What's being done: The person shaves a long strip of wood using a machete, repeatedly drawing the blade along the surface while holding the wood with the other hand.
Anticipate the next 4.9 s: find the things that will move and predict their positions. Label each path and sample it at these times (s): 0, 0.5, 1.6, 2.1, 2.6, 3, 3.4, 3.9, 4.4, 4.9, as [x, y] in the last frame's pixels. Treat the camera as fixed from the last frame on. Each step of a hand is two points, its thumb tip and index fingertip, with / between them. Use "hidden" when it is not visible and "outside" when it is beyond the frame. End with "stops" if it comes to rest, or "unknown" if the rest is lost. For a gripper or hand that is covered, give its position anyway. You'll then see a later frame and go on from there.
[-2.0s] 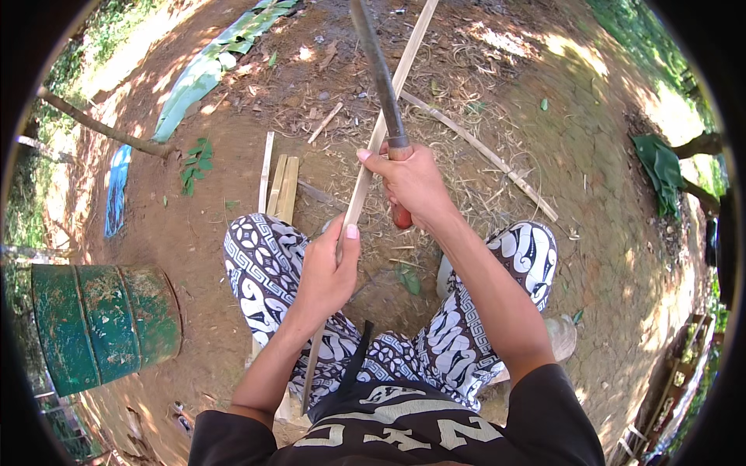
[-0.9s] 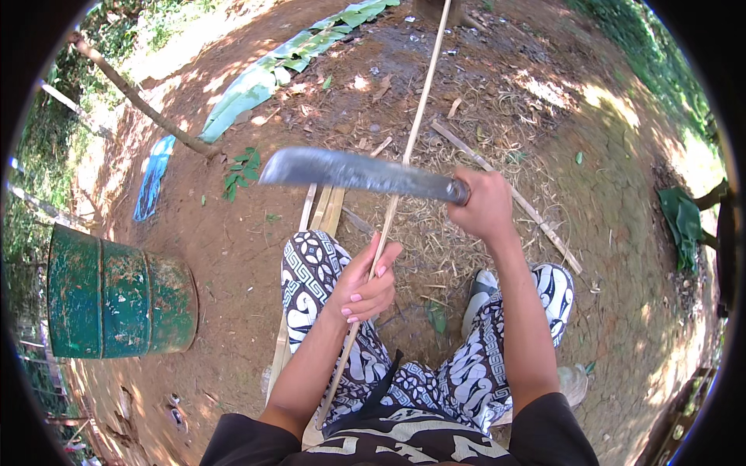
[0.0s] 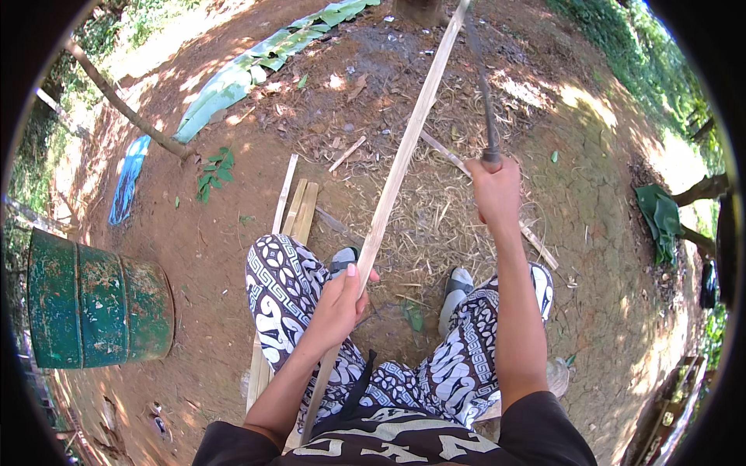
machete with red-brown handle: [487, 111] [356, 213] [420, 220] [531, 145] [376, 156] [338, 177] [344, 173] [338, 174] [345, 173] [519, 142]
narrow bamboo strip: [386, 204] [385, 237] [414, 257] [413, 261] [287, 253] [299, 288] [299, 303] [310, 303] [314, 308] [330, 196]
left hand: [353, 266]/[376, 282] [363, 288]/[369, 292] [364, 329]/[365, 334] [329, 358]/[338, 353] [276, 310]/[263, 298] [284, 315]/[279, 310] [282, 319]/[281, 314] [301, 326]/[289, 314] [306, 336]/[296, 323] [410, 198]/[407, 194]
right hand: [474, 165]/[479, 177] [431, 223]/[433, 222] [475, 218]/[477, 216] [521, 170]/[524, 176] [426, 210]/[437, 212] [389, 215]/[403, 214] [389, 210]/[404, 211] [383, 212]/[399, 211] [388, 212]/[407, 212] [527, 175]/[545, 189]

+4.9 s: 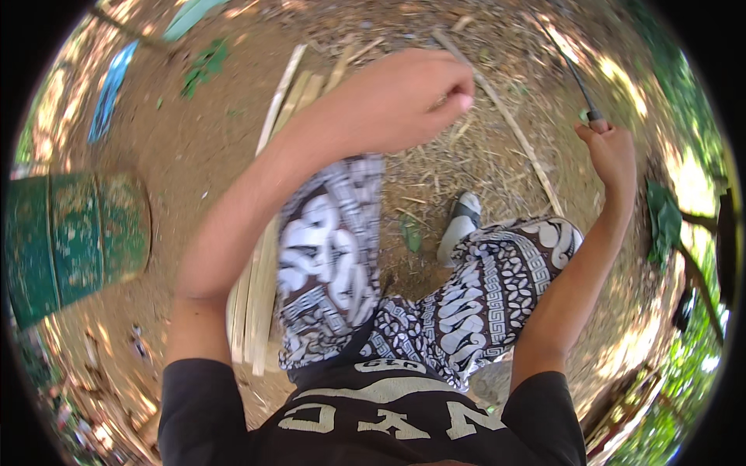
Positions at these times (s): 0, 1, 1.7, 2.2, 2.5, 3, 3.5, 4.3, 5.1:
machete with red-brown handle: [582, 87] [547, 307] [533, 309] [536, 297] [541, 290] [550, 278] [613, 84] [485, 57] [550, 63]
wide bamboo strip: [508, 119] [513, 132] [512, 134] [542, 143] [517, 104] outside [369, 48] [357, 78] [522, 104]
left hand: [462, 101]/[455, 97] [517, 150]/[519, 147] [514, 146]/[523, 140] [539, 138]/[546, 141] [605, 73]/[616, 66] outside [365, 45]/[360, 41] [311, 58]/[325, 79] [401, 33]/[384, 30]
right hand: [582, 125]/[596, 146] [526, 325]/[521, 339] [519, 333]/[521, 340] [521, 329]/[522, 334] [524, 323]/[525, 328] [534, 307]/[532, 318] [587, 130]/[591, 170] [469, 105]/[501, 85] [524, 108]/[547, 114]

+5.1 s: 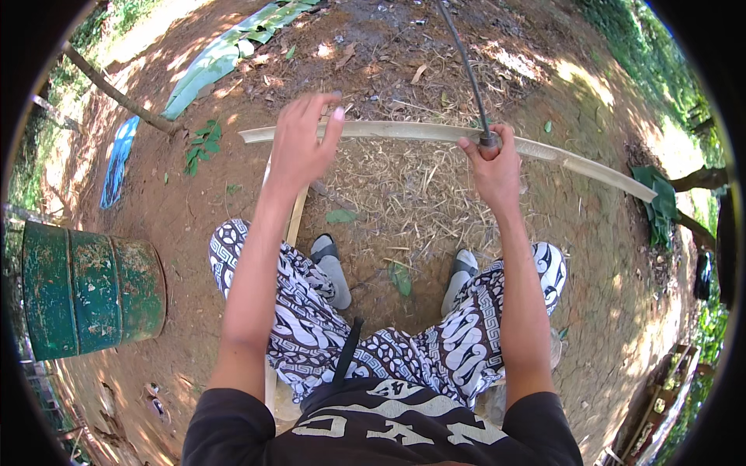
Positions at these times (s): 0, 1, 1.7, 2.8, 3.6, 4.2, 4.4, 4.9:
machete with red-brown handle: [474, 91] [490, 118] [491, 130] [485, 131] [402, 189] [415, 183] [419, 177] [407, 186]
wide bamboo strip: [460, 135] [389, 113] [362, 44] [393, 49] [322, 140] [355, 140] [362, 134] [366, 137]
left hand: [344, 106]/[336, 104] [352, 125]/[368, 164] [341, 115]/[315, 107] [357, 140]/[329, 109] [279, 117]/[349, 138] [308, 124]/[357, 159] [312, 120]/[362, 157] [314, 118]/[363, 159]
right hand: [460, 138]/[486, 137] [507, 177]/[496, 185] [507, 192]/[506, 197] [504, 199]/[501, 200] [442, 233]/[462, 241] [451, 213]/[472, 225] [451, 212]/[472, 227] [444, 213]/[469, 232]

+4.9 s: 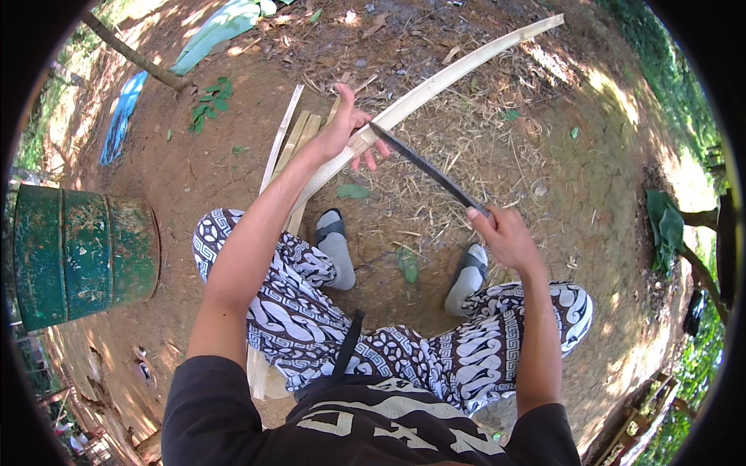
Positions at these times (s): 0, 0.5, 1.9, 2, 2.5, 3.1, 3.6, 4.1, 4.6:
wide bamboo strip: [396, 113] [395, 108] [391, 100] [389, 100] [387, 101] [385, 106] stops
left hand: [341, 85]/[387, 137] [340, 80]/[385, 134] [332, 81]/[387, 124] [333, 80]/[388, 124] [333, 78]/[387, 123] [352, 83]/[381, 125] stops
right hand: [471, 211]/[493, 233] [469, 206]/[489, 230] [471, 203]/[474, 237] [469, 205]/[471, 240] [466, 208]/[479, 242] [473, 214]/[495, 231] [472, 210]/[494, 223] stops

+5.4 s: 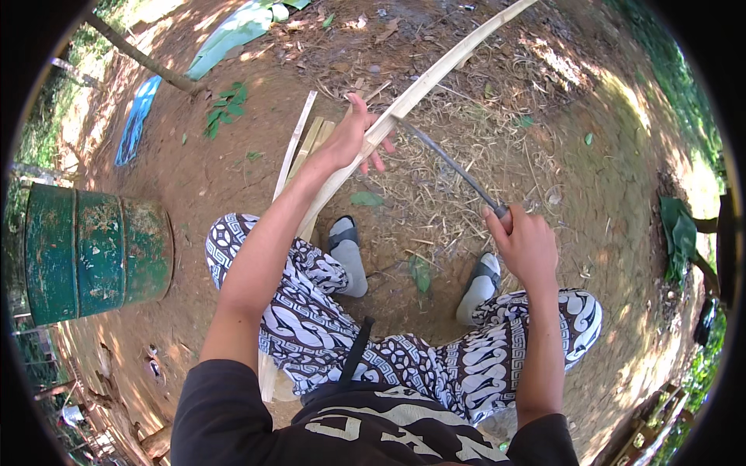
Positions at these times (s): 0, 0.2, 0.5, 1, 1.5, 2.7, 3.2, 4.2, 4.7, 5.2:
machete with red-brown handle: [457, 169] [455, 177] [478, 166] [458, 181] [464, 173] [491, 165] [475, 170] [451, 187] [501, 160] [447, 177]
wide bamboo strip: [392, 115] [405, 116] [415, 117] [421, 121] [423, 120] [415, 116] [406, 113] [401, 112] [384, 106] [410, 108]
left hand: [359, 95]/[391, 133] [365, 100]/[391, 145] [369, 106]/[386, 155] [366, 110]/[382, 161] [369, 108]/[385, 160] [367, 109]/[391, 152] [361, 107]/[392, 148] [355, 101]/[389, 144] [339, 88]/[385, 130] [361, 103]/[382, 143]
right hand: [487, 214]/[511, 231] [489, 218]/[512, 235] [501, 210]/[519, 233] [490, 218]/[509, 245] [493, 214]/[511, 243] [505, 198]/[499, 234] [496, 210]/[494, 247] [488, 215]/[488, 252] [512, 198]/[509, 232] [484, 217]/[506, 240]

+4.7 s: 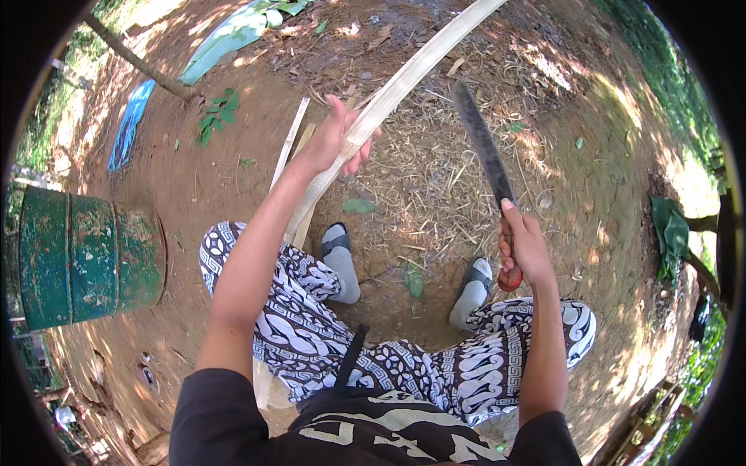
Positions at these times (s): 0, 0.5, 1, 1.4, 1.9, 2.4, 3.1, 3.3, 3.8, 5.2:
machete with red-brown handle: [492, 165] [438, 183] [435, 191] [487, 163] [475, 173] [472, 162] [483, 156] [458, 182] [510, 173] [493, 152]
wide bamboo strip: [375, 113] [401, 114] [410, 120] [412, 118] [417, 125] [423, 160] [433, 172] [419, 164] [432, 188] [408, 174]
left hand: [331, 96]/[376, 137] [353, 110]/[374, 150] [365, 122]/[360, 159] [373, 132]/[356, 163] [377, 142]/[363, 166] [414, 171]/[412, 191] [419, 185]/[418, 207] [412, 185]/[410, 207] [405, 214]/[402, 235] [403, 197]/[399, 211]
right hand: [503, 203]/[501, 236] [475, 222]/[497, 244] [477, 225]/[498, 245] [502, 209]/[513, 235] [493, 216]/[504, 238] [462, 205]/[469, 228] [470, 186]/[471, 213] [463, 204]/[463, 230] [499, 186]/[498, 212] [494, 196]/[504, 203]

